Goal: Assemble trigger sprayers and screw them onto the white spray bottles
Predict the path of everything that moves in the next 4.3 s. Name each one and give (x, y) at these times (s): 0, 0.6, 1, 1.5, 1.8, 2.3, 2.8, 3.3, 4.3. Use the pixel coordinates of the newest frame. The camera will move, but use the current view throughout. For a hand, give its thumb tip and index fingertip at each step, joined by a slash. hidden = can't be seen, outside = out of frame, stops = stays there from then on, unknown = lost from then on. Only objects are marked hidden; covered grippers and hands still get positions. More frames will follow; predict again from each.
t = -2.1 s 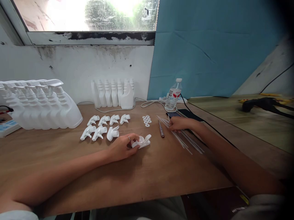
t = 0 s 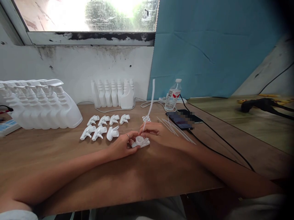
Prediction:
white trigger sprayer head: (141, 142) (140, 142) (140, 130) (166, 104) (182, 96) (183, 96) (180, 97) (183, 96) (180, 63)
thin translucent dip tube: (151, 106) (135, 115) (118, 99) (143, 80) (152, 84) (152, 89) (151, 94) (151, 93) hidden
white plastic spray bottle: (127, 97) (127, 97) (127, 97) (127, 97) (127, 97) (120, 94) (120, 96) (117, 96) hidden
left hand: (138, 148)/(141, 136) (139, 147)/(141, 137) (140, 133)/(138, 126) (136, 102)/(137, 94) (126, 100)/(122, 93) (118, 101)/(116, 95) (114, 102)/(115, 96) (112, 102)/(112, 95) (139, 116)/(137, 106)
right hand: (141, 134)/(142, 136) (138, 137)/(143, 141) (144, 130)/(142, 120) (167, 103)/(167, 102) (181, 94)/(182, 94) (182, 94)/(183, 93) (179, 96)/(182, 93) (180, 96)/(183, 93) (170, 76)/(181, 62)

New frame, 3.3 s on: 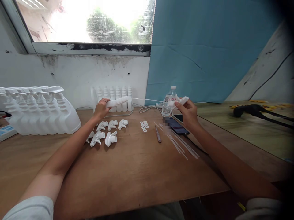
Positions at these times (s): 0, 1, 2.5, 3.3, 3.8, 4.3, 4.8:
white trigger sprayer head: (177, 103) (171, 75) (150, 95) (151, 94) (147, 94) (145, 94) (145, 96)
left hand: (110, 107)/(110, 101) (137, 122)/(135, 112) (130, 140)/(132, 130) (150, 93)/(151, 93) (142, 91)/(143, 93) (140, 90)/(140, 93) (141, 94)/(139, 96)
right hand: (175, 102)/(177, 100) (163, 86)/(172, 74) (148, 102)/(147, 91) (148, 106)/(146, 91) (142, 111)/(138, 108) (141, 108)/(136, 105) (144, 106)/(139, 105)

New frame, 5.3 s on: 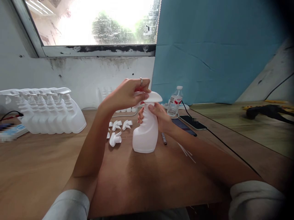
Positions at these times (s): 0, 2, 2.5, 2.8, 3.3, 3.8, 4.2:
white trigger sprayer head: (152, 98) (150, 98) (148, 97) (148, 98) (150, 99) (82, 72) (75, 82)
white plastic spray bottle: (146, 132) (148, 132) (148, 132) (147, 133) (146, 133) (100, 106) (86, 109)
right hand: (147, 107)/(144, 107) (143, 114)/(141, 110) (143, 113)/(137, 106) (142, 113)/(135, 107) (140, 115)/(135, 111) (152, 100)/(147, 96) (160, 96)/(156, 94)

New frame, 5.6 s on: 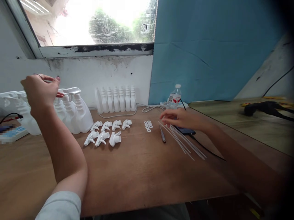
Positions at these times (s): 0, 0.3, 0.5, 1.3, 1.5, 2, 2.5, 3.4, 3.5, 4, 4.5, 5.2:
white plastic spray bottle: (98, 101) (98, 101) (98, 101) (98, 101) (98, 101) (98, 100) (118, 95) (130, 106) (130, 108) stops
white trigger sprayer head: (127, 124) (127, 124) (127, 124) (127, 124) (127, 124) (127, 124) (127, 124) (127, 124) (127, 124) (127, 124) (129, 125) (140, 155)
small white gasket ring: (149, 130) (149, 130) (149, 130) (149, 130) (149, 130) (149, 130) (149, 130) (149, 130) (149, 131) (151, 132) (152, 133) (142, 144)
left hand: (60, 83)/(57, 84) (73, 65)/(71, 69) (121, 99)/(118, 100) (124, 117)/(124, 116) (110, 104)/(108, 101) (105, 102)/(101, 98) (119, 97)/(120, 90) (128, 109)/(126, 107) (128, 110)/(125, 108) (125, 110)/(125, 109) (132, 130)/(132, 123) (136, 161)/(140, 152)
right hand: (162, 121)/(161, 122) (167, 127)/(169, 131) (167, 126)/(169, 130) (165, 131)/(166, 134) (164, 131)/(166, 133) (165, 132)/(166, 134) (160, 127)/(162, 131) (152, 132)/(148, 132) (152, 132)/(148, 133) (153, 132)/(150, 133) (154, 134)/(153, 135) (148, 146)/(145, 147)

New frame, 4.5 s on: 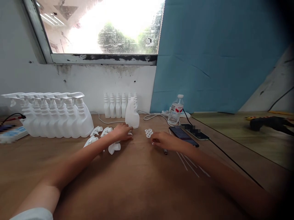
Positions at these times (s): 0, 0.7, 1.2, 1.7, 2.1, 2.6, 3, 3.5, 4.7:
white trigger sprayer head: (129, 133) (139, 167) stops
small white gasket ring: (153, 143) (142, 155) (142, 162) (141, 160) hidden hidden hidden hidden hidden
thin translucent dip tube: hidden hidden hidden hidden hidden hidden (179, 149) (169, 137) (170, 130)
left hand: (133, 138)/(133, 131) (135, 174)/(140, 164) (136, 178)/(141, 167) (139, 175)/(140, 169) (138, 175)/(139, 169) (137, 175)/(138, 167) (137, 176)/(139, 167) (137, 175)/(139, 166) (138, 175)/(140, 169)
right hand: (154, 144)/(154, 145) (149, 157)/(145, 158) (150, 167)/(145, 169) (146, 170)/(141, 164) (146, 174)/(134, 160) (162, 137)/(164, 141) (174, 147)/(179, 151) (165, 137)/(168, 139) (155, 147)/(151, 146)

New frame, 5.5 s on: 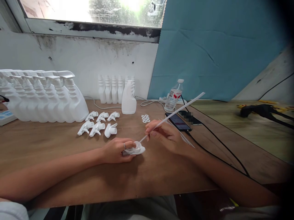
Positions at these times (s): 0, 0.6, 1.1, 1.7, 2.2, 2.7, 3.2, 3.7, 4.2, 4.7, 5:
white plastic spray bottle: (129, 100) (129, 100) (129, 100) (129, 100) (128, 98) (126, 95) (135, 105) (142, 113) (142, 115) (136, 116) (135, 116)
white trigger sprayer head: (135, 149) (135, 150) (135, 149) (168, 97) (205, 62) (195, 67) (165, 68) (157, 76) (154, 79) (141, 80) (138, 82)
thin translucent dip tube: (172, 115) (151, 108) (143, 110) (147, 60) (162, 68) (159, 75) hidden hidden hidden hidden hidden
left hand: (133, 155)/(136, 149) (133, 156)/(135, 150) (132, 154)/(134, 145) (139, 95)/(135, 88) (130, 91)/(129, 88) (130, 92)/(130, 87) (154, 95)/(147, 87) (161, 98)/(149, 96) (159, 103)/(151, 94) (145, 93)/(135, 100) (134, 70)/(127, 70)
right hand: (154, 133)/(148, 132) (137, 141)/(140, 145) (137, 141)/(136, 140) (166, 94)/(168, 90) (192, 70)/(199, 61) (185, 74)/(188, 67) (166, 80)/(158, 79) (154, 85)/(156, 70) (152, 87)/(151, 76) (143, 87)/(140, 83) (140, 90)/(136, 91)

